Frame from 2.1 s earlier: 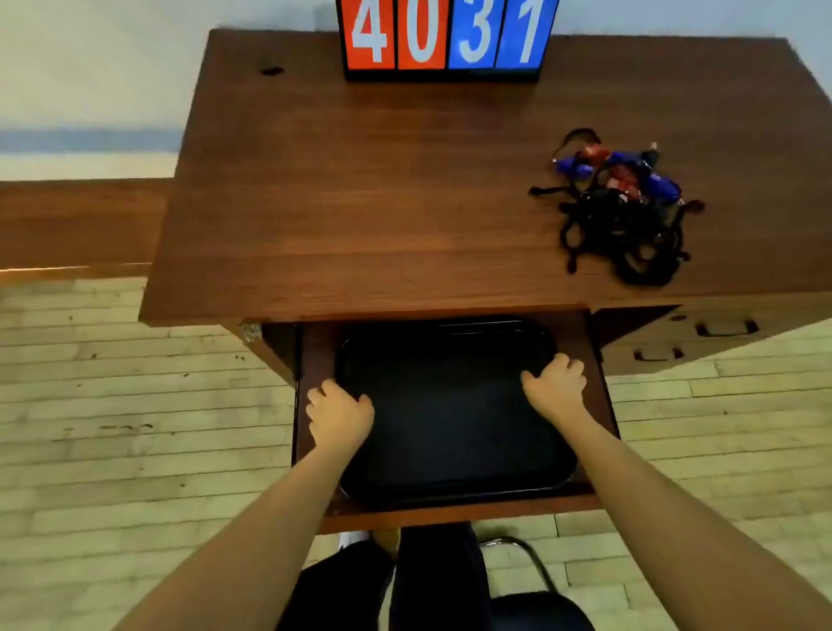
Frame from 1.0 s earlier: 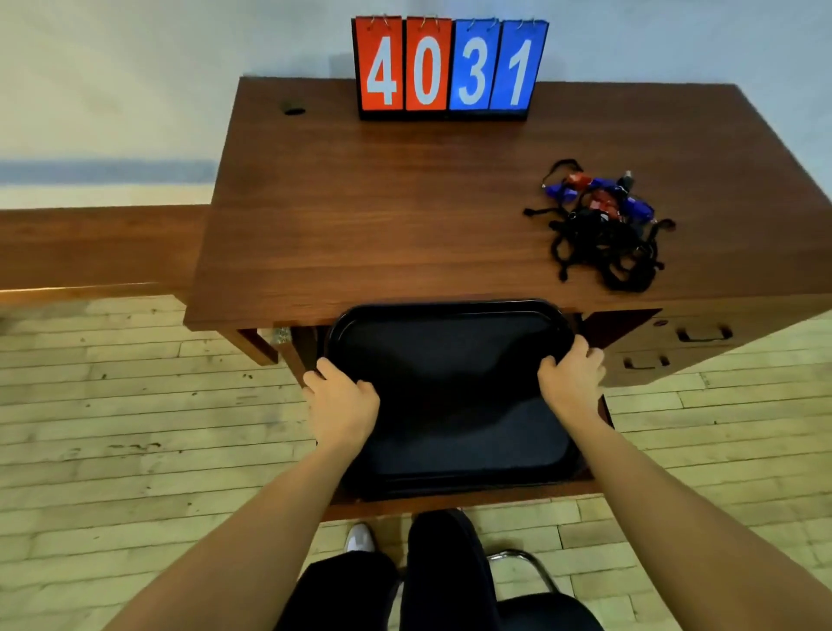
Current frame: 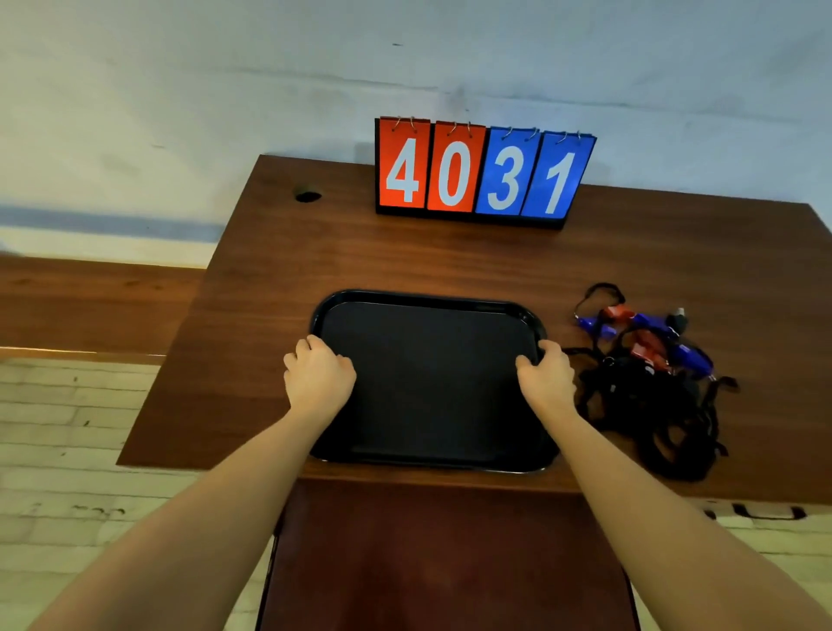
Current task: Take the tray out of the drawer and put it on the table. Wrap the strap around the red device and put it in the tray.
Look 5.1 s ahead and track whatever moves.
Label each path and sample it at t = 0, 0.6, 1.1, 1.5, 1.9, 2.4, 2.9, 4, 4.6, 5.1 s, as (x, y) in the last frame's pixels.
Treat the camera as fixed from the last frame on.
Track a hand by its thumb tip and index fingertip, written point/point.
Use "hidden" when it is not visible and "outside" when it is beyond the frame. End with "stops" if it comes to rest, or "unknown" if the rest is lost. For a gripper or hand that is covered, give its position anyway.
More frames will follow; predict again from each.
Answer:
red whistle with black strap: (618, 314) (618, 314) (618, 314) (621, 310) (592, 297) (491, 297) (473, 295) (466, 296) (489, 341) (500, 338)
left hand: (339, 356)/(315, 345) (441, 352)/(439, 336) (579, 315)/(580, 313) (606, 303)/(599, 296) (579, 290)/(578, 281) (474, 295)/(478, 289) (452, 294)/(457, 284) (452, 300)/(448, 284) (474, 330)/(479, 317) (479, 336)/(482, 329)
right hand: (520, 356)/(543, 343) (556, 361)/(553, 350) (638, 310)/(622, 300) (625, 307)/(619, 296) (586, 302)/(583, 288) (504, 300)/(505, 307) (522, 282)/(502, 286) (458, 325)/(452, 316) (477, 317)/(476, 312) (495, 311)/(494, 311)

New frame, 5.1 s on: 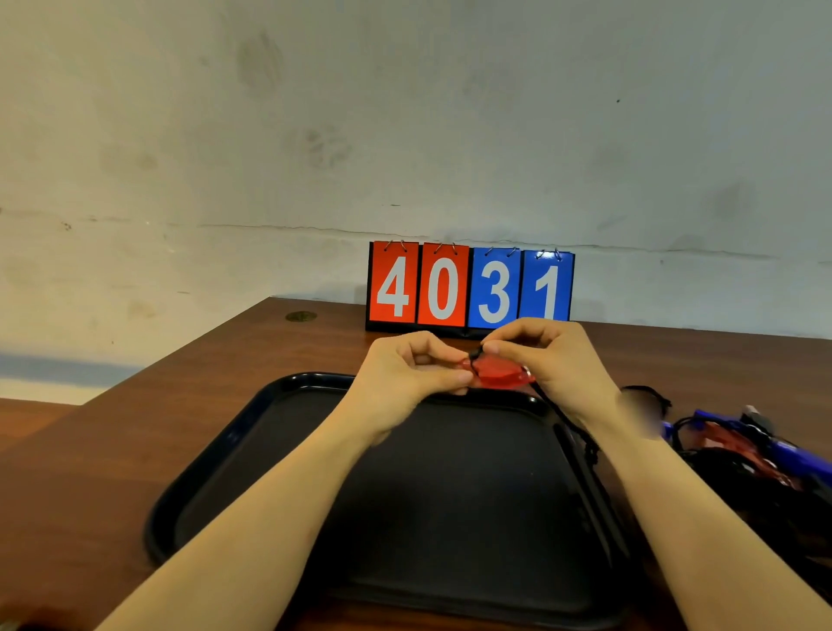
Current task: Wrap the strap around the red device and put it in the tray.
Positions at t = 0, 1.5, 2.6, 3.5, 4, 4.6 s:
red whistle with black strap: (495, 373) (492, 384) (440, 352) (482, 374) (447, 332) (447, 353)
left hand: (466, 378)/(469, 360) (468, 378)/(473, 363) (424, 352)/(423, 338) (458, 367)/(465, 353) (427, 338)/(425, 327) (424, 349)/(426, 339)
right hand: (484, 342)/(482, 337) (487, 333)/(483, 327) (452, 358)/(440, 353) (487, 340)/(485, 332) (454, 370)/(445, 375) (473, 331)/(461, 330)

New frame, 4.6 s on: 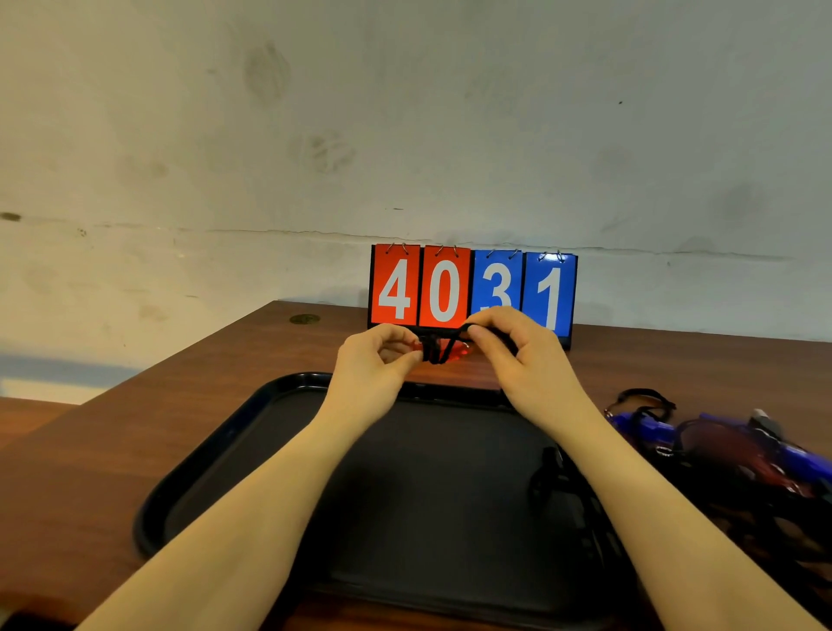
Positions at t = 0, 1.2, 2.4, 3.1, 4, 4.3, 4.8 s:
red whistle with black strap: (443, 350) (446, 328) (460, 360) (456, 337) (450, 347) (447, 350) (439, 353)
left hand: (421, 347)/(423, 337) (425, 333)/(422, 323) (436, 355)/(439, 344) (433, 342)/(433, 329) (448, 354)/(440, 337) (457, 359)/(455, 327) (459, 360)/(453, 332)
right hand: (469, 327)/(457, 327) (455, 349)/(445, 354) (469, 338)/(463, 330) (473, 338)/(465, 330) (461, 350)/(459, 341) (463, 348)/(462, 347) (461, 345)/(464, 334)

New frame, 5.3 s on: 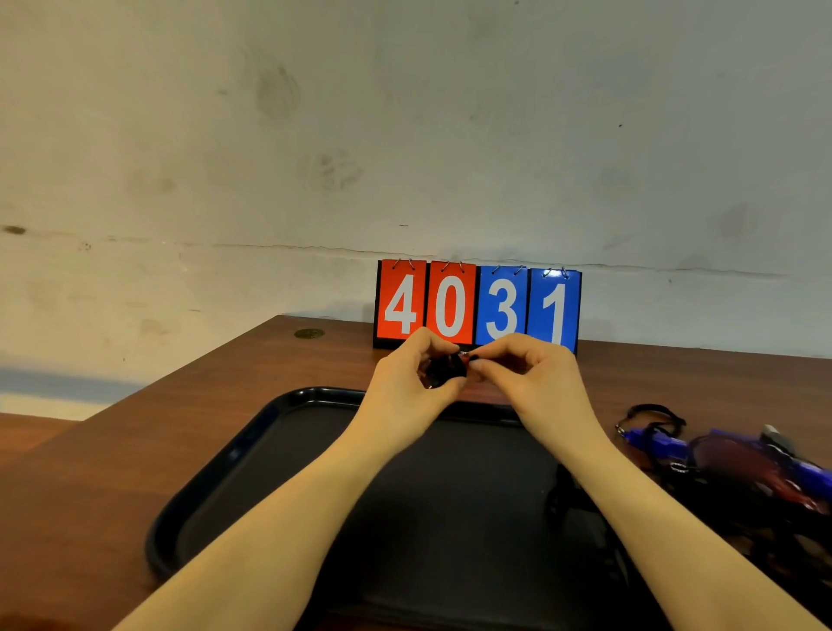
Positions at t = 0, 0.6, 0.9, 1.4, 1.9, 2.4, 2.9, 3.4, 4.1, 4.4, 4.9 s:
red whistle with black strap: (447, 368) (447, 364) (444, 365) (445, 370) (459, 376) (461, 373) (461, 380) (463, 383) (407, 367) (350, 387) (334, 400)
left hand: (467, 375)/(461, 345) (463, 361)/(464, 346) (455, 356)/(455, 349) (460, 359)/(465, 360) (477, 394)/(473, 353) (471, 381)/(471, 351) (475, 392)/(473, 359) (480, 394)/(477, 361) (416, 369)/(418, 338) (342, 396)/(344, 369) (329, 401)/(343, 381)
right hand: (474, 360)/(467, 352) (472, 365)/(467, 348) (466, 368)/(460, 352) (465, 370)/(461, 362) (475, 373)/(478, 364) (475, 363)/(471, 353) (471, 370)/(472, 365) (479, 367)/(479, 366) (428, 346)/(424, 350) (363, 363)/(360, 369) (351, 385)/(349, 399)

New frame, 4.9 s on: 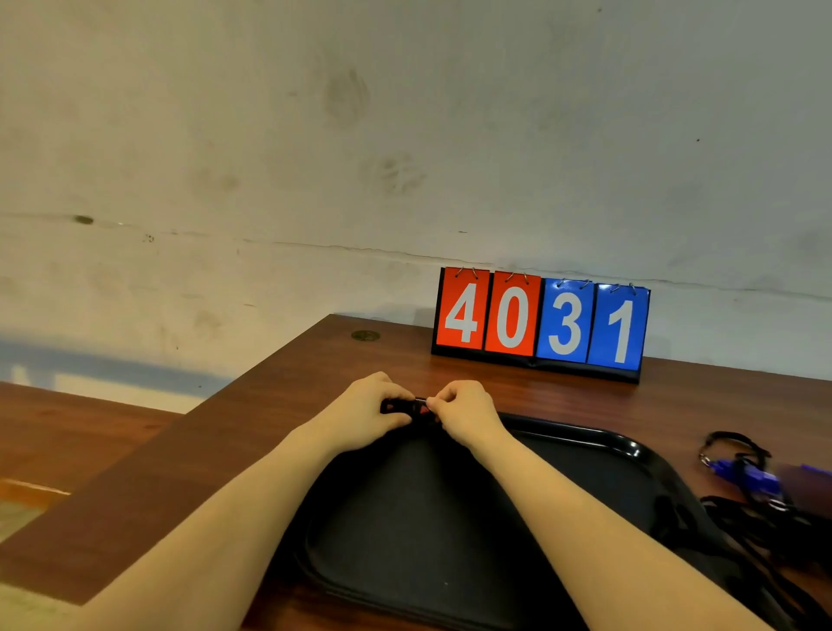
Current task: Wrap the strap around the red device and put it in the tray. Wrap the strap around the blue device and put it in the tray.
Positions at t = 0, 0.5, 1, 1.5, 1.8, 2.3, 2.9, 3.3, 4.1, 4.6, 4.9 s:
blue whistle with black strap: (744, 476) (744, 476) (744, 476) (744, 476) (728, 462) (737, 472) (715, 438) (664, 371) (602, 378) (581, 371) (575, 356)
left hand: (411, 412)/(421, 391) (418, 418)/(420, 380) (508, 428)/(512, 414) (693, 452)/(696, 450) (698, 443)/(706, 437) (720, 465)/(723, 451) (695, 422)/(691, 416) (633, 395)/(629, 359) (578, 382)/(583, 363) (555, 367)/(553, 351) (544, 353)/(544, 337)
right hand: (429, 396)/(428, 409) (439, 398)/(437, 408) (559, 418)/(551, 426) (733, 448)/(717, 439) (720, 453)/(722, 443) (760, 460)/(735, 453) (698, 431)/(696, 414) (653, 362)/(659, 366) (590, 389)/(589, 371) (625, 365)/(628, 377) (637, 356)/(662, 393)

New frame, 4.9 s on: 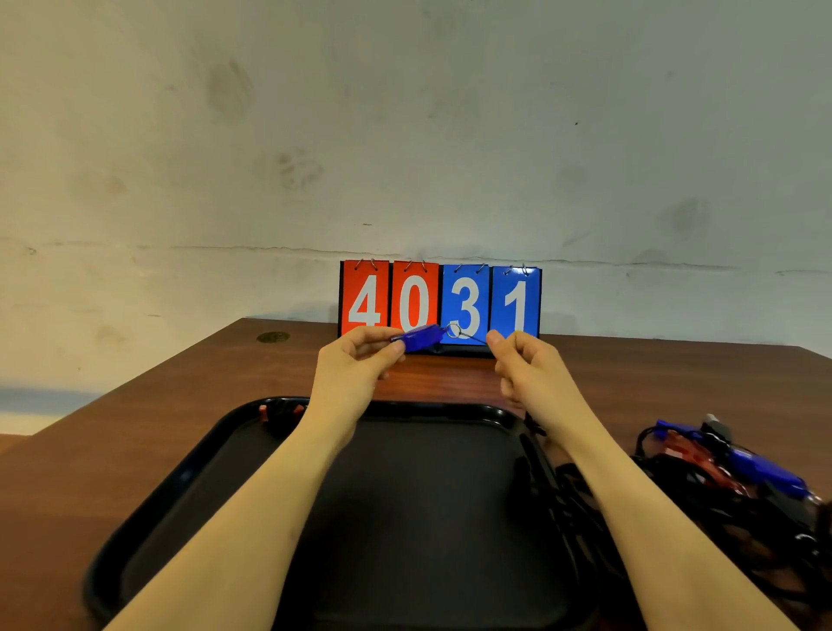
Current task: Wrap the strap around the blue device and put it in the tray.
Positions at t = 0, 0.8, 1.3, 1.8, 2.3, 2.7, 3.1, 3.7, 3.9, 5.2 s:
blue whistle with black strap: (420, 338) (442, 335) (424, 378) (466, 397) (470, 357) (442, 346) (430, 362) (469, 387) (475, 379) (442, 371)
left hand: (400, 338)/(398, 322) (427, 351)/(424, 336) (429, 370)/(438, 354) (449, 391)/(451, 377) (445, 369)/(445, 349) (425, 350)/(421, 335) (428, 359)/(426, 346) (448, 380)/(454, 365) (449, 375)/(457, 360) (425, 367)/(428, 355)
right hand: (485, 334)/(507, 368) (450, 381)/(454, 382) (427, 384)/(421, 378) (459, 364)/(451, 358) (471, 365)/(461, 360) (435, 374)/(430, 372) (443, 361)/(433, 362) (474, 347)/(472, 336) (480, 346)/(478, 338) (458, 354)/(450, 350)

